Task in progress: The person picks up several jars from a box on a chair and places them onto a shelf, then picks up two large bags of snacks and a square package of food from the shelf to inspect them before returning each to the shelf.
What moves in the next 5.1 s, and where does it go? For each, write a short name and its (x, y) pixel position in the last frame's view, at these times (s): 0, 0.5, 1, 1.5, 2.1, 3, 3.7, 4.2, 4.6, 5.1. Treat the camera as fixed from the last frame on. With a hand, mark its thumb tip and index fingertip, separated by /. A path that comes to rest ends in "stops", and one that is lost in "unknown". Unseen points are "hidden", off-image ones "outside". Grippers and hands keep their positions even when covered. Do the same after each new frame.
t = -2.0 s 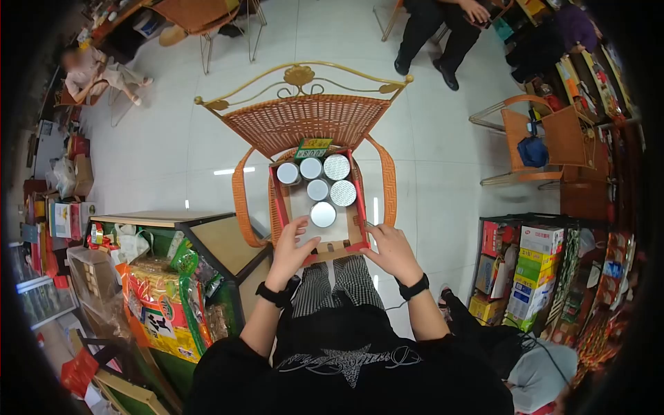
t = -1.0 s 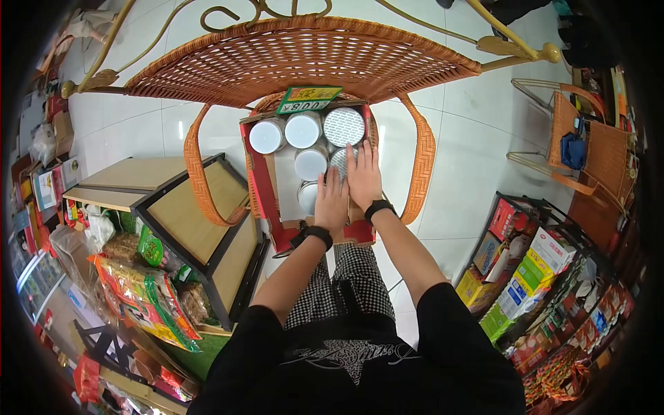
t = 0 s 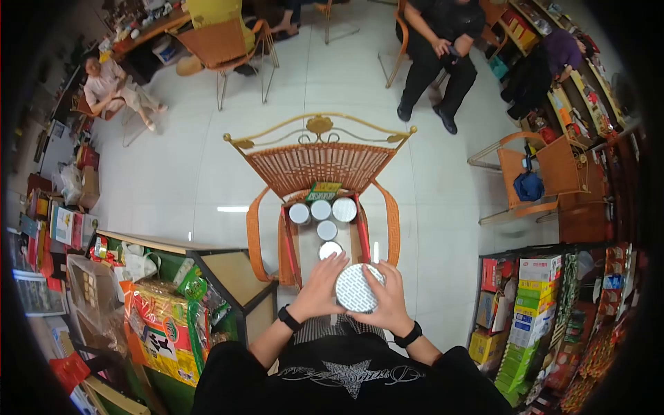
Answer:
large jar with patterned foil lid: (358, 287) (346, 358) (385, 358) (327, 413) outside outside hidden hidden hidden hidden
left hand: (345, 306)/(347, 259) (343, 372)/(335, 322) (394, 369)/(355, 334) outside/(306, 413) outside outside unknown
right hand: (352, 311)/(365, 269) (338, 383)/(351, 345) (388, 381)/(390, 350) (365, 411)/(330, 393) outside outside unknown

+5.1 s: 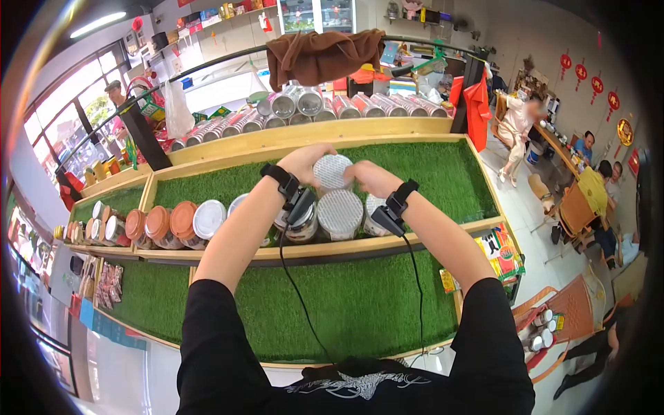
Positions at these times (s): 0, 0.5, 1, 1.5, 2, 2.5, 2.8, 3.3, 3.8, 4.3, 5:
large jar with patterned foil lid: (546, 340) (546, 340) (546, 340) (546, 340) (546, 340) (546, 340) (546, 340) (546, 340) (546, 340) (544, 340) (580, 330)
left hand: (328, 165)/(333, 158) (414, 268)/(427, 236) (489, 343)/(494, 334) (545, 375)/(544, 367) (554, 375)/(554, 371) (583, 323)/(583, 321) (584, 317)/(582, 316) (587, 322)/(582, 323) (558, 339)/(553, 344) (544, 346)/(546, 346) (574, 336)/(575, 325)
right hand: (343, 176)/(342, 180) (422, 283)/(425, 260) (496, 398)/(502, 391) outside outside (565, 387)/(566, 387) (564, 377)/(564, 378) (580, 360)/(580, 361) (560, 348)/(557, 350) (544, 345)/(544, 343) (580, 338)/(585, 336)

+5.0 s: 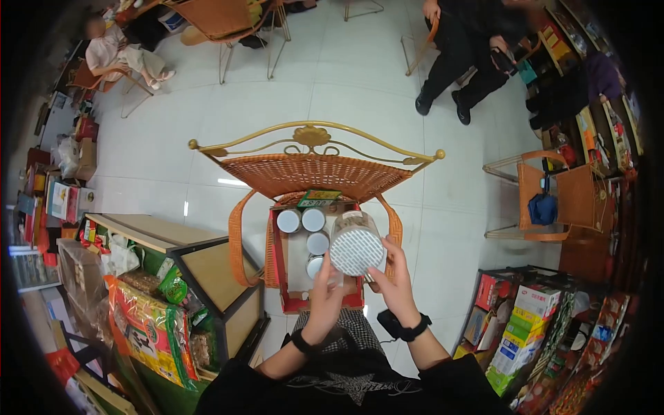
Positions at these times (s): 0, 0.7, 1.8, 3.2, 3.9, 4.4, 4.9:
large jar with patterned foil lid: (356, 246) (356, 401) outside outside hidden outside outside
left hand: (341, 287)/(327, 252) (367, 412)/outside outside outside unknown
right hand: (370, 269)/(383, 241) (392, 410)/(401, 388) outside outside unknown

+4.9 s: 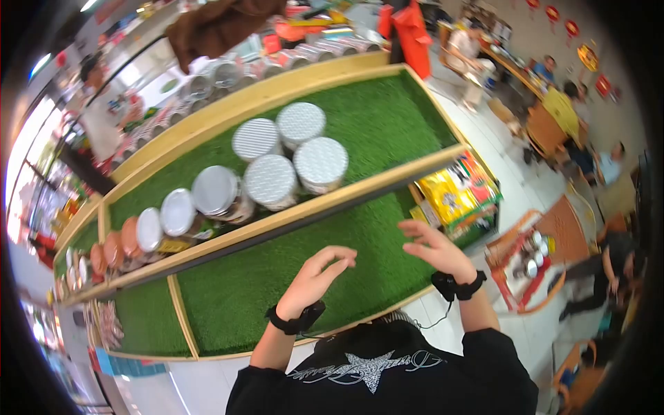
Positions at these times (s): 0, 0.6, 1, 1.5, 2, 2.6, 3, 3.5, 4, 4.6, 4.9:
dark jar with silver metal lid: (526, 270) (526, 270) (526, 270) (526, 270) (526, 270) (526, 270) (526, 270) (522, 276) (528, 280) (560, 270) (558, 267)
left hand: (346, 262)/(351, 264) (463, 306)/(473, 297) (523, 328)/(525, 317) (549, 321)/(552, 308) (573, 259)/(572, 249) (555, 253)/(552, 246) (523, 272)/(525, 259) (518, 281)/(523, 268) (524, 285)/(531, 272) (561, 278)/(562, 257) (561, 280)/(559, 250)
right hand: (406, 248)/(402, 225) (493, 336)/(497, 325) (532, 368)/(535, 362) (543, 372)/(543, 368) (575, 307)/(574, 305) (561, 277)/(558, 279) (529, 279)/(533, 273) (527, 281)/(532, 274) (533, 286)/(538, 276) (565, 277)/(568, 258) (566, 277)/(568, 251)

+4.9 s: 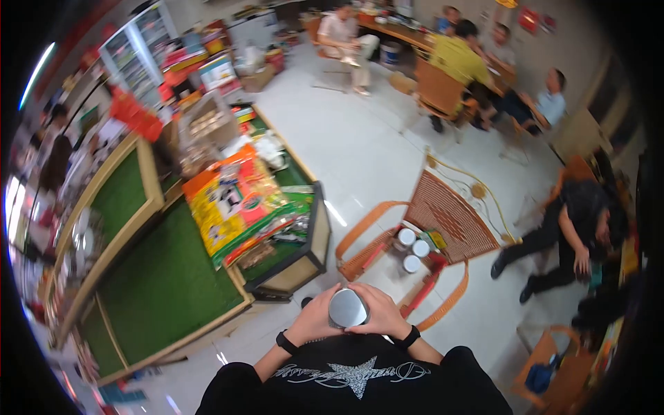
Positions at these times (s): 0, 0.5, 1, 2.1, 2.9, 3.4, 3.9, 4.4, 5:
dark jar with silver metal lid: (348, 308) (252, 346) (178, 376) (104, 285) (47, 261) (56, 242) (68, 241) stops
left hand: (347, 330)/(338, 285) (264, 367)/(232, 331) (191, 392)/(164, 367) (99, 296)/(95, 282) (53, 273)/(37, 257) (58, 248)/(52, 230) (65, 250)/(66, 237) (63, 288)/(59, 265) (127, 331)/(138, 318)
right hand: (348, 330)/(353, 286) (257, 371)/(239, 328) (184, 394)/(163, 361) (116, 299)/(108, 275) (49, 275)/(48, 245) (48, 240)/(53, 239) (64, 242)/(71, 242) (70, 277)/(71, 270) (187, 369)/(199, 362)

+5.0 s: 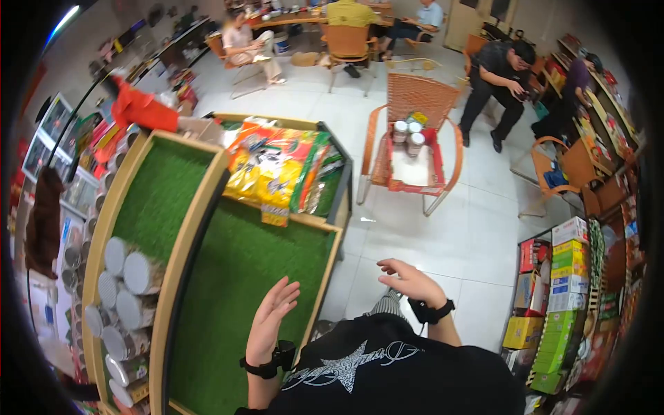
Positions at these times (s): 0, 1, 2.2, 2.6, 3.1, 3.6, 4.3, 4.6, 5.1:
small jar with white lid: (415, 143) (415, 143) (415, 143) (416, 150) (430, 146) (408, 109) (308, 191) (247, 228) (137, 241)
left hand: (287, 305)/(287, 278) (454, 178)/(446, 166) (408, 147)/(408, 152) (415, 160)/(410, 156) (429, 159)/(419, 144) (422, 114)/(395, 112) (326, 202)/(284, 200) (268, 238)/(223, 236) (168, 249)/(138, 260)
right hand: (381, 280)/(380, 265) (507, 209)/(508, 202) (418, 145)/(425, 138) (418, 157)/(423, 145) (432, 150)/(431, 138) (418, 111)/(404, 98) (328, 197)/(298, 174) (267, 236)/(235, 208) (149, 252)/(129, 218)

